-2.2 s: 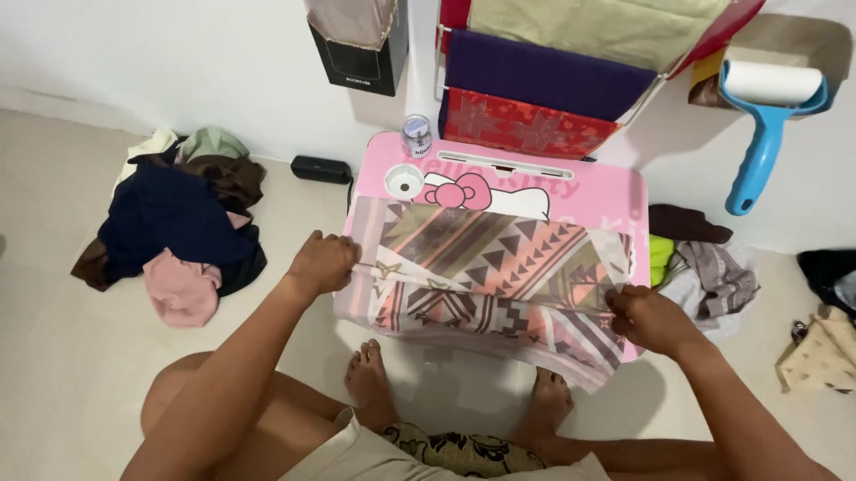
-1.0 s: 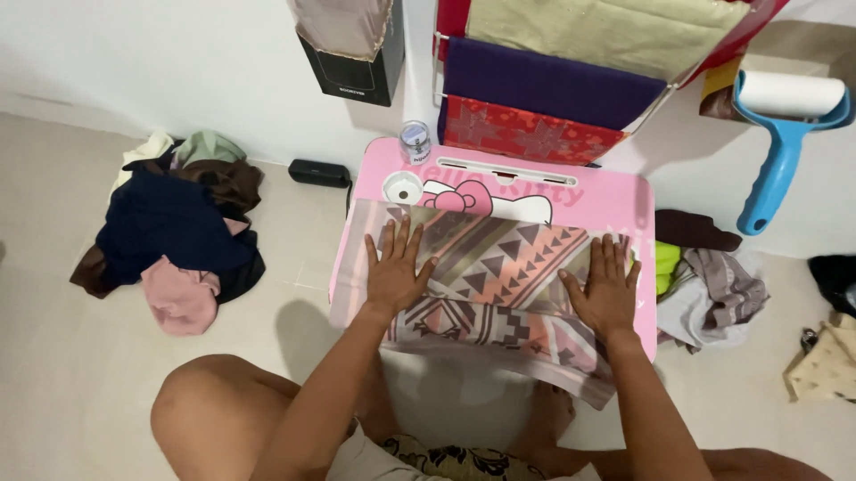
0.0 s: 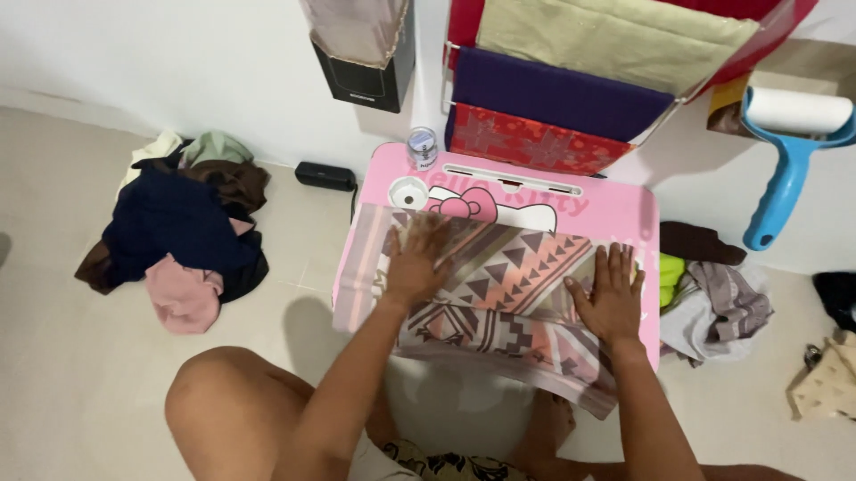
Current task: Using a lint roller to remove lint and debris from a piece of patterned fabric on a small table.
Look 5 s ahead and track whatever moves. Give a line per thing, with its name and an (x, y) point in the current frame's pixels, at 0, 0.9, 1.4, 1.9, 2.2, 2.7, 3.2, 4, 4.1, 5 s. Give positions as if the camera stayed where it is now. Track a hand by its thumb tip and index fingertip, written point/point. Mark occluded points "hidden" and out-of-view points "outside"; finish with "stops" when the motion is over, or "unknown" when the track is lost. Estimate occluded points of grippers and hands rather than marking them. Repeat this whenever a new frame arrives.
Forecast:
patterned pink and brown fabric: (486, 291) (491, 298) (487, 308) (489, 307) (487, 306) (478, 303) (467, 287) (472, 299) (476, 299) (485, 298)
blue-handled lint roller: (796, 147) (796, 147) (796, 147) (802, 143) outside (586, 267) (431, 222) (623, 267) (636, 274) (420, 261)
left hand: (457, 259)/(450, 223) (410, 238)/(392, 209) (398, 260)/(381, 225) (381, 236)/(364, 200) (378, 236)/(363, 199) (369, 227)/(351, 195) (354, 202)/(339, 175) (392, 240)/(395, 219) (392, 237)/(386, 216) (395, 257)/(396, 248)
right hand: (563, 281)/(599, 249) (588, 281)/(619, 257) (835, 236)/(820, 231) (776, 196)/(801, 177) outside (606, 277)/(607, 268) (449, 230)/(448, 216) (647, 270)/(644, 269) (665, 279)/(662, 278) (436, 269)/(436, 251)

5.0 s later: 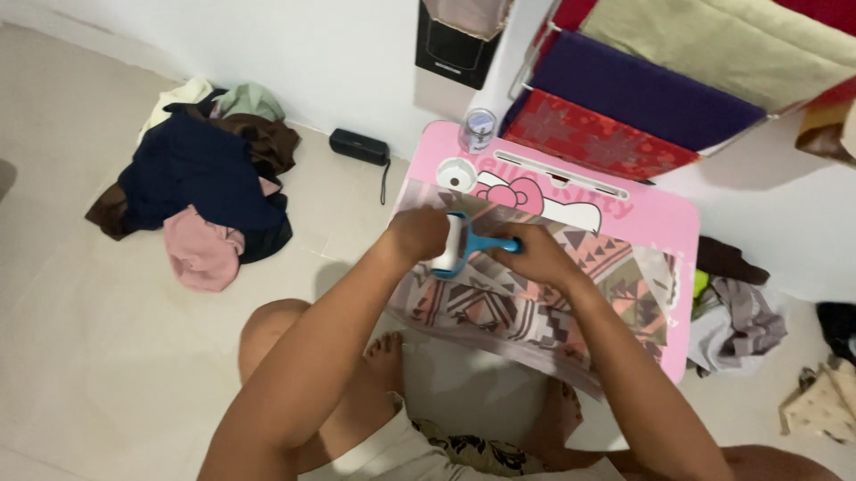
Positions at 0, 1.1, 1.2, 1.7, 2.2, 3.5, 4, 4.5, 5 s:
blue-handled lint roller: (472, 244) (644, 307) (674, 317) (653, 270) (691, 283) (634, 268) (439, 204) (601, 289) (445, 253)
left hand: (438, 237)/(437, 229) (420, 261)/(424, 227) (420, 257)/(423, 229) (431, 253)/(424, 224) (430, 255)/(423, 224) (433, 211)/(417, 194) (408, 182)/(394, 155) (408, 186)/(397, 158) (413, 201)/(406, 196)
right hand: (488, 254)/(487, 236) (671, 317)/(665, 319) (701, 326)/(702, 331) (677, 284)/(681, 274) (716, 295)/(720, 286) (650, 277)/(642, 263) (454, 214)/(448, 195) (607, 295)/(613, 294) (450, 261)/(452, 246)

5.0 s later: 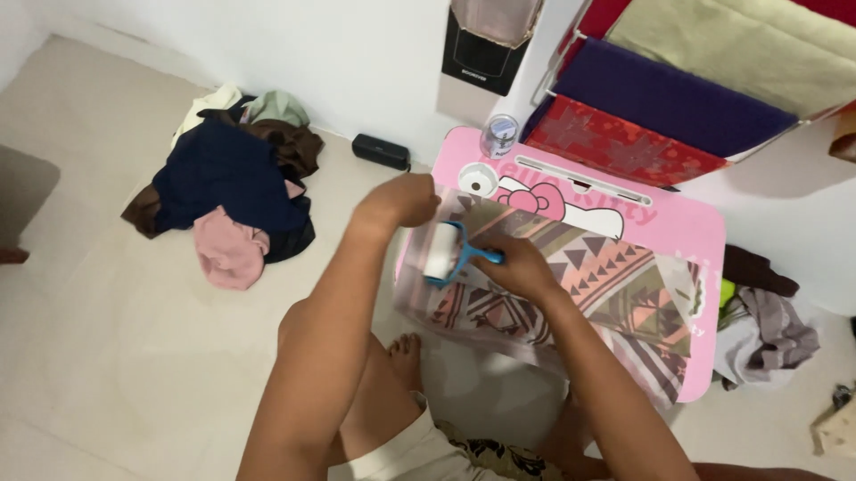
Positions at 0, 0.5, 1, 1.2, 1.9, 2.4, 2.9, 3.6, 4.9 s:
patterned pink and brown fabric: (559, 282) (548, 295) (549, 294) (547, 296) (542, 295) (545, 295) (551, 294) (560, 284) (546, 291)
blue-handled lint roller: (465, 253) (552, 275) (719, 342) (721, 317) (735, 304) (681, 310) (648, 297) (456, 225) (613, 293)
left hand: (436, 201)/(428, 197) (444, 265)/(439, 252) (439, 265)/(435, 258) (441, 266)/(442, 253) (455, 252)/(445, 223) (455, 253)/(446, 223) (467, 218)/(452, 199) (461, 200)/(446, 165) (447, 263)/(443, 259)
right hand: (471, 260)/(473, 246) (562, 284)/(561, 272) (728, 351)/(735, 356) (735, 319)/(749, 340) (746, 313)/(750, 310) (690, 321)/(694, 316) (657, 310)/(658, 301) (461, 233)/(460, 224) (621, 305)/(628, 297)

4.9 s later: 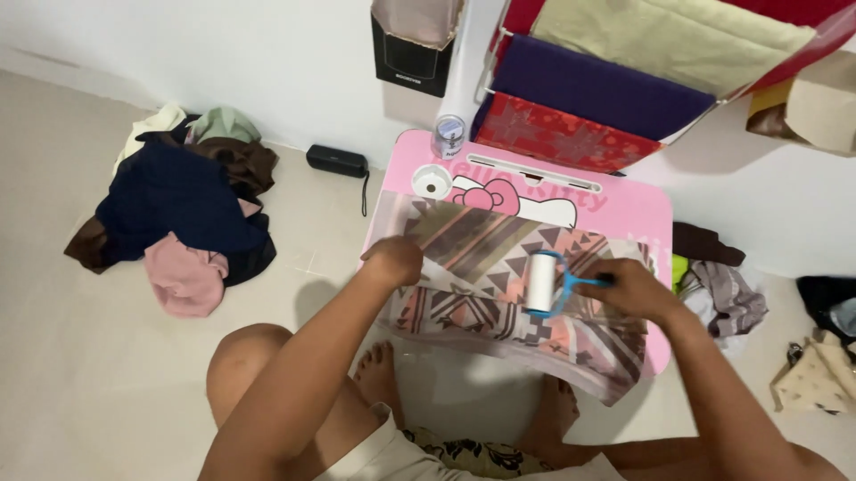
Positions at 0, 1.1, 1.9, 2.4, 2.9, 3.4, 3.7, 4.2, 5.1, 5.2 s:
blue-handled lint roller: (567, 282) (669, 271) (664, 323) (568, 287) (658, 290) (681, 278) (629, 273) (633, 305) (800, 231) outside
left hand: (408, 268)/(405, 264) (426, 270)/(424, 221) (420, 266)/(419, 224) (414, 259)/(402, 234) (407, 271)/(404, 227) (415, 272)/(403, 225) (415, 270)/(405, 227) (414, 271)/(402, 232) (410, 268)/(402, 227) (409, 263)/(402, 224)
right hand: (575, 293)/(582, 284) (679, 277)/(686, 279) (675, 332)/(676, 330) (583, 295)/(578, 287) (675, 292)/(675, 298) (693, 281)/(698, 291) (646, 281)/(640, 270) (649, 314)/(644, 307) (807, 280)/(817, 247) outside

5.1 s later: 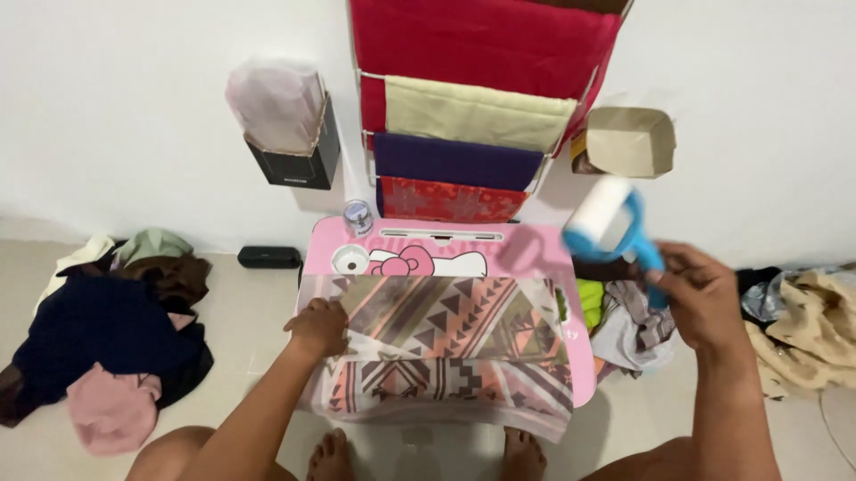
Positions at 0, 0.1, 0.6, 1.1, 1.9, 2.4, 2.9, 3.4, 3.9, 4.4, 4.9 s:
patterned pink and brown fabric: (439, 350) (438, 352) (437, 351) (439, 350) (440, 347) (439, 338) (438, 326) stops
blue-handled lint roller: (631, 240) (672, 192) (640, 180) (630, 181) stops
left hand: (342, 343)/(330, 304) (339, 338)/(329, 302) (347, 345)/(328, 310) (346, 346)/(330, 312) (387, 327)/(378, 294) (373, 313)/(369, 281) (372, 298)/(362, 264) (383, 410)/(383, 340) (348, 392)/(382, 367) (323, 399)/(354, 369) (302, 389)/(315, 381)
right hand: (647, 279)/(646, 250) (672, 235)/(681, 211) (629, 214)/(648, 197) (620, 216)/(640, 195) (511, 329)/(521, 292) (501, 308)/(520, 278) (496, 289)/(517, 261) (494, 407)/(495, 345) (518, 393)/(497, 365) (557, 400)/(520, 370) (575, 376)/(554, 369)

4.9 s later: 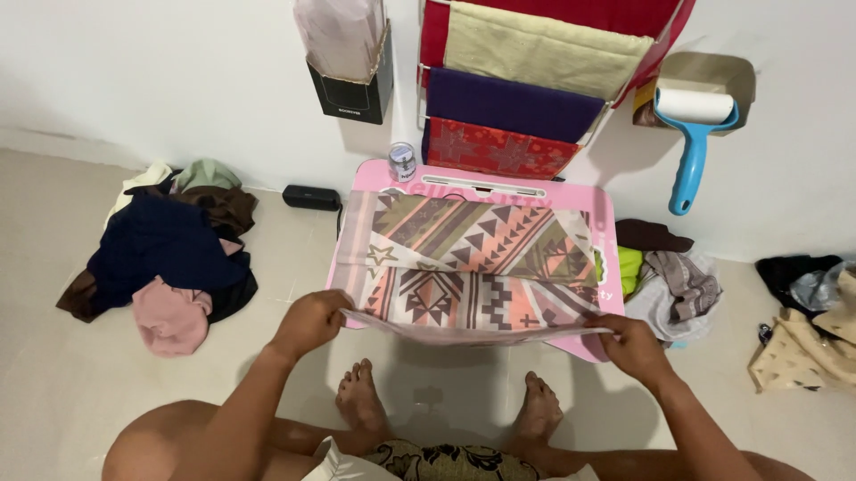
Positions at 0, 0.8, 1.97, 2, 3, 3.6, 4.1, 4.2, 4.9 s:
left hand: (341, 315)/(352, 310) (328, 315)/(308, 315) (349, 217)/(350, 215) (350, 216)/(350, 215) (355, 230)/(349, 210) (351, 254)/(342, 222) (348, 264)/(340, 231) (349, 265)/(340, 233) (347, 277)/(349, 241)
right hand: (604, 332)/(584, 324) (613, 340)/(615, 355) (596, 246)/(596, 251) (595, 246)/(595, 252) (587, 260)/(603, 249) (584, 283)/(598, 266) (588, 303)/(600, 285) (588, 305)/(601, 284) (594, 300)/(605, 286)

